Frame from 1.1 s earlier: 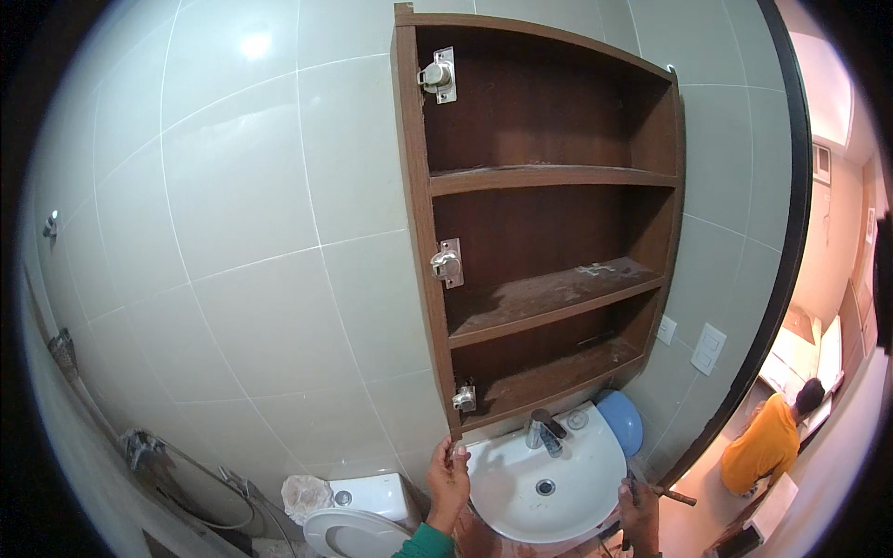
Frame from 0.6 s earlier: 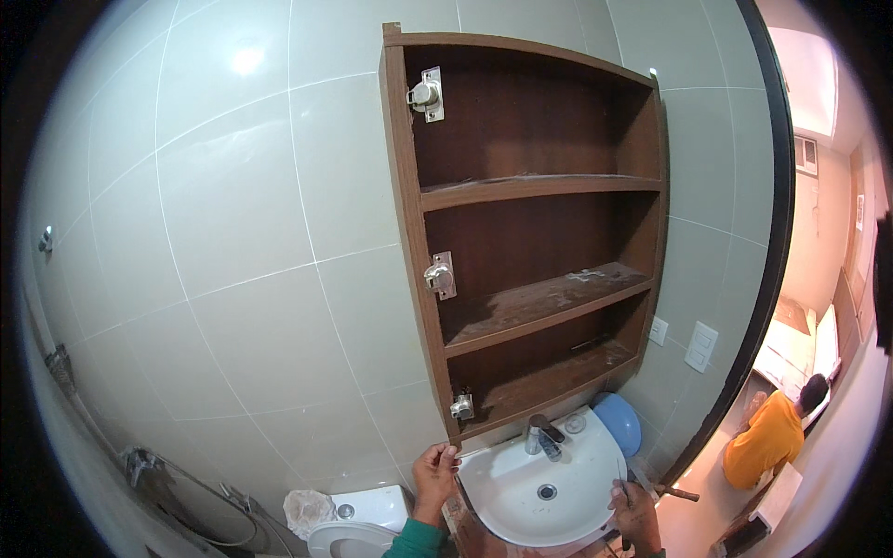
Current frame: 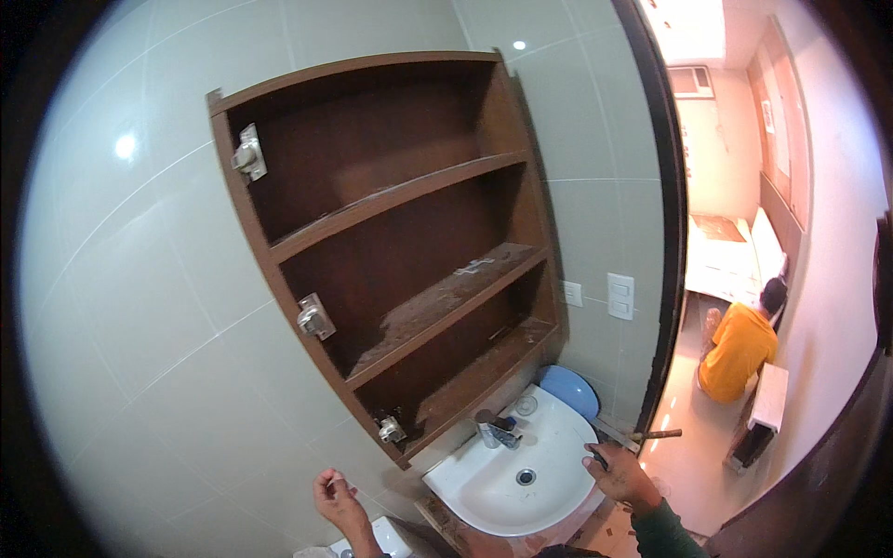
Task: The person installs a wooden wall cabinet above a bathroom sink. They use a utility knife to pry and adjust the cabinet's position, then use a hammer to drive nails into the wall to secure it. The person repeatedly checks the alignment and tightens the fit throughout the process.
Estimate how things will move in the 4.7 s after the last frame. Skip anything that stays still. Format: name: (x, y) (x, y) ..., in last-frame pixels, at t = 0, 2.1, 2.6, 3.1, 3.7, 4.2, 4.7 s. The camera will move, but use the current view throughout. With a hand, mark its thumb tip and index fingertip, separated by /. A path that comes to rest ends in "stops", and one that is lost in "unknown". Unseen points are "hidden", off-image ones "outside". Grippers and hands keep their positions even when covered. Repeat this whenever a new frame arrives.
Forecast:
black utility knife: (599, 458) (598, 388) (563, 359) (563, 372) (586, 369) (580, 416) (595, 405)
right hand: (586, 462)/(588, 450) (584, 387)/(576, 384) (550, 349)/(550, 356) (552, 340)/(550, 346) (572, 357)/(573, 356) (573, 380)/(574, 378) (582, 411)/(581, 405)

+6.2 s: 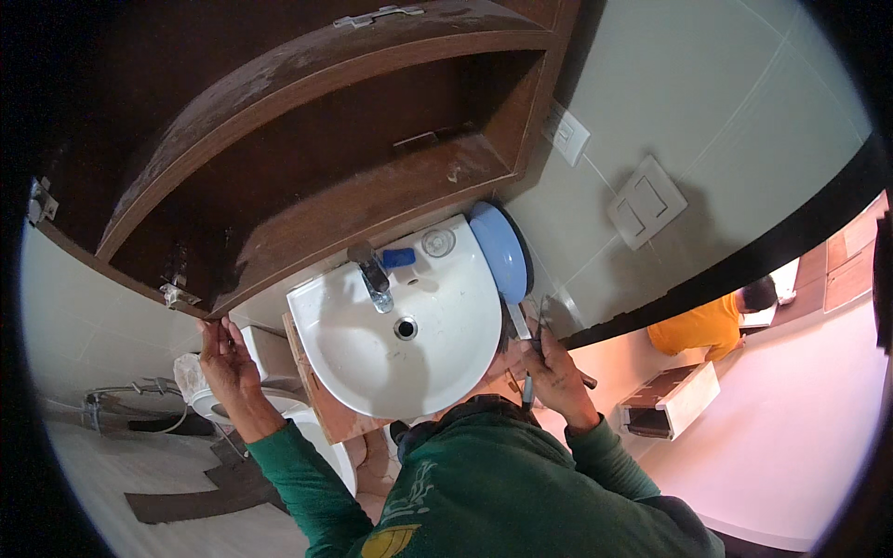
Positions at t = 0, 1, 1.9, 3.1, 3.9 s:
black utility knife: (532, 374) (565, 377) (538, 293) (505, 260) (502, 255)
left hand: (198, 321)/(208, 312) (491, 217)/(464, 194) (491, 176)/(488, 176) (477, 185)/(470, 181) (471, 184)/(467, 175)
right hand: (524, 349)/(529, 319) (562, 392)/(573, 351) (554, 259)/(532, 240) (509, 213)/(493, 206) (506, 197)/(492, 203)

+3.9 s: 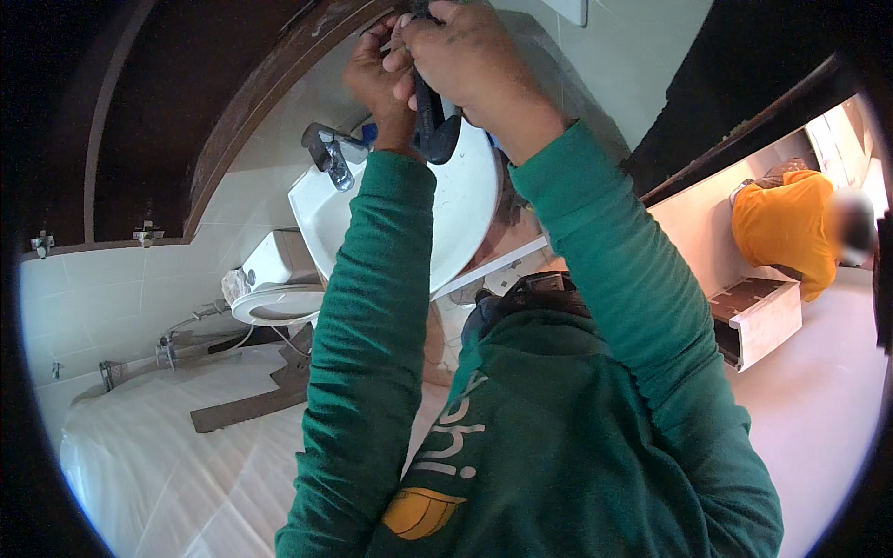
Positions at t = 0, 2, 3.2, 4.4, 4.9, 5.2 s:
black utility knife: (428, 95) (424, 106) (413, 100) (442, 118) (430, 114) (422, 115)
left hand: (395, 29)/(395, 22) (413, 30)/(412, 23) (392, 73)/(413, 37) (409, 22)/(406, 17) (418, 58)/(406, 23) (406, 87)/(404, 19)
right hand: (401, 24)/(396, 38) (385, 41)/(387, 59) (377, 52)/(375, 70) (398, 37)/(400, 60) (397, 41)/(396, 59) (384, 43)/(388, 60)

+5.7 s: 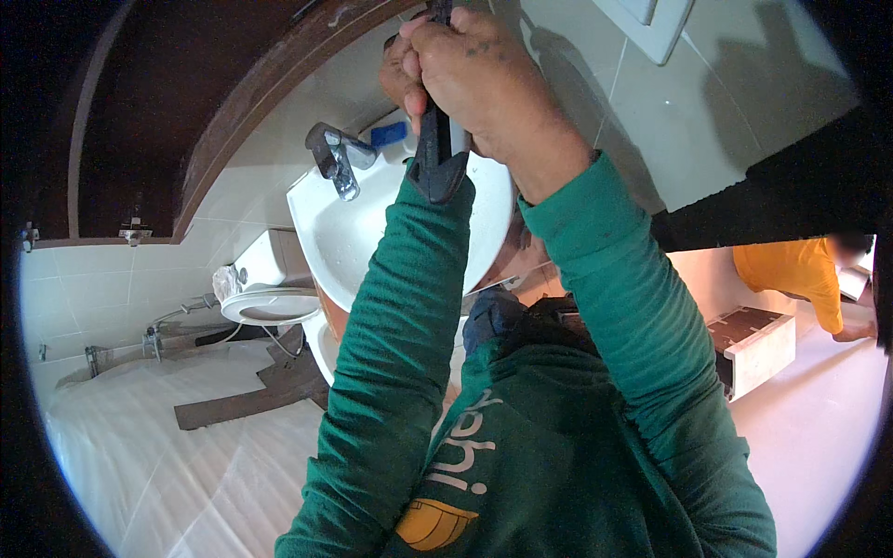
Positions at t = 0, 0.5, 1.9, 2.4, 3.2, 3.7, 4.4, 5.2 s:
black utility knife: (437, 126) (375, 131) (374, 296) (249, 306) (206, 238) (206, 233) (212, 223) (204, 205)
left hand: (445, 65)/(444, 30) (436, 61)/(443, 56) (376, 307)/(380, 299) (208, 211)/(210, 200) (209, 204)/(220, 190) (205, 204)/(218, 192) (204, 206)/(219, 193) (201, 200)/(210, 190)
right hand: (414, 38)/(408, 63) (357, 71)/(371, 87) (369, 314)/(365, 272) (254, 330)/(240, 272) (213, 256)/(200, 222) (212, 254)/(203, 218) (214, 243)/(215, 207) (208, 220)/(202, 191)

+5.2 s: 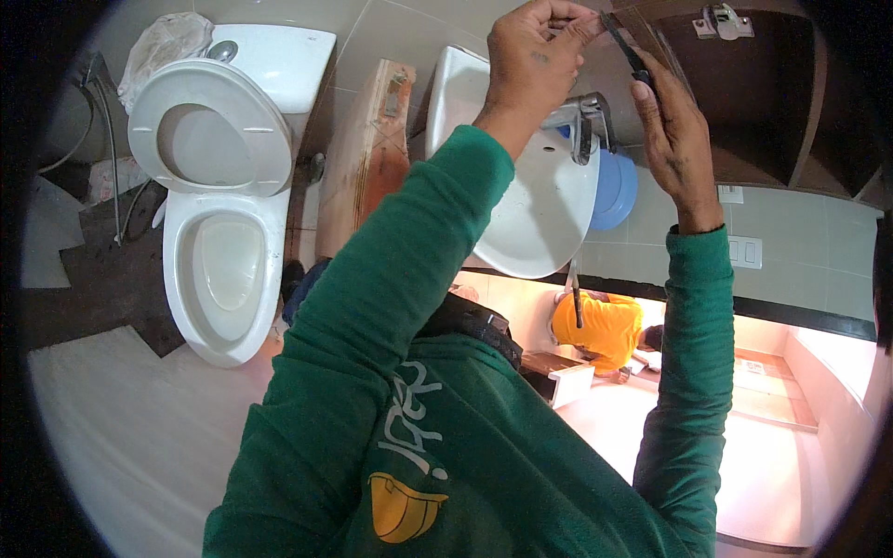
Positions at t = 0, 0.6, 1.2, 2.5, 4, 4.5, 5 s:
black utility knife: (638, 68) (641, 67) (643, 77) (650, 352) hidden hidden hidden
left hand: (594, 17)/(590, 22) (598, 24)/(583, 19) (600, 34)/(590, 29) (515, 304)/(505, 295) unknown
right hand: (637, 86)/(636, 53) (631, 84)/(651, 88) (635, 94)/(652, 94) (647, 343)/(647, 334) unknown

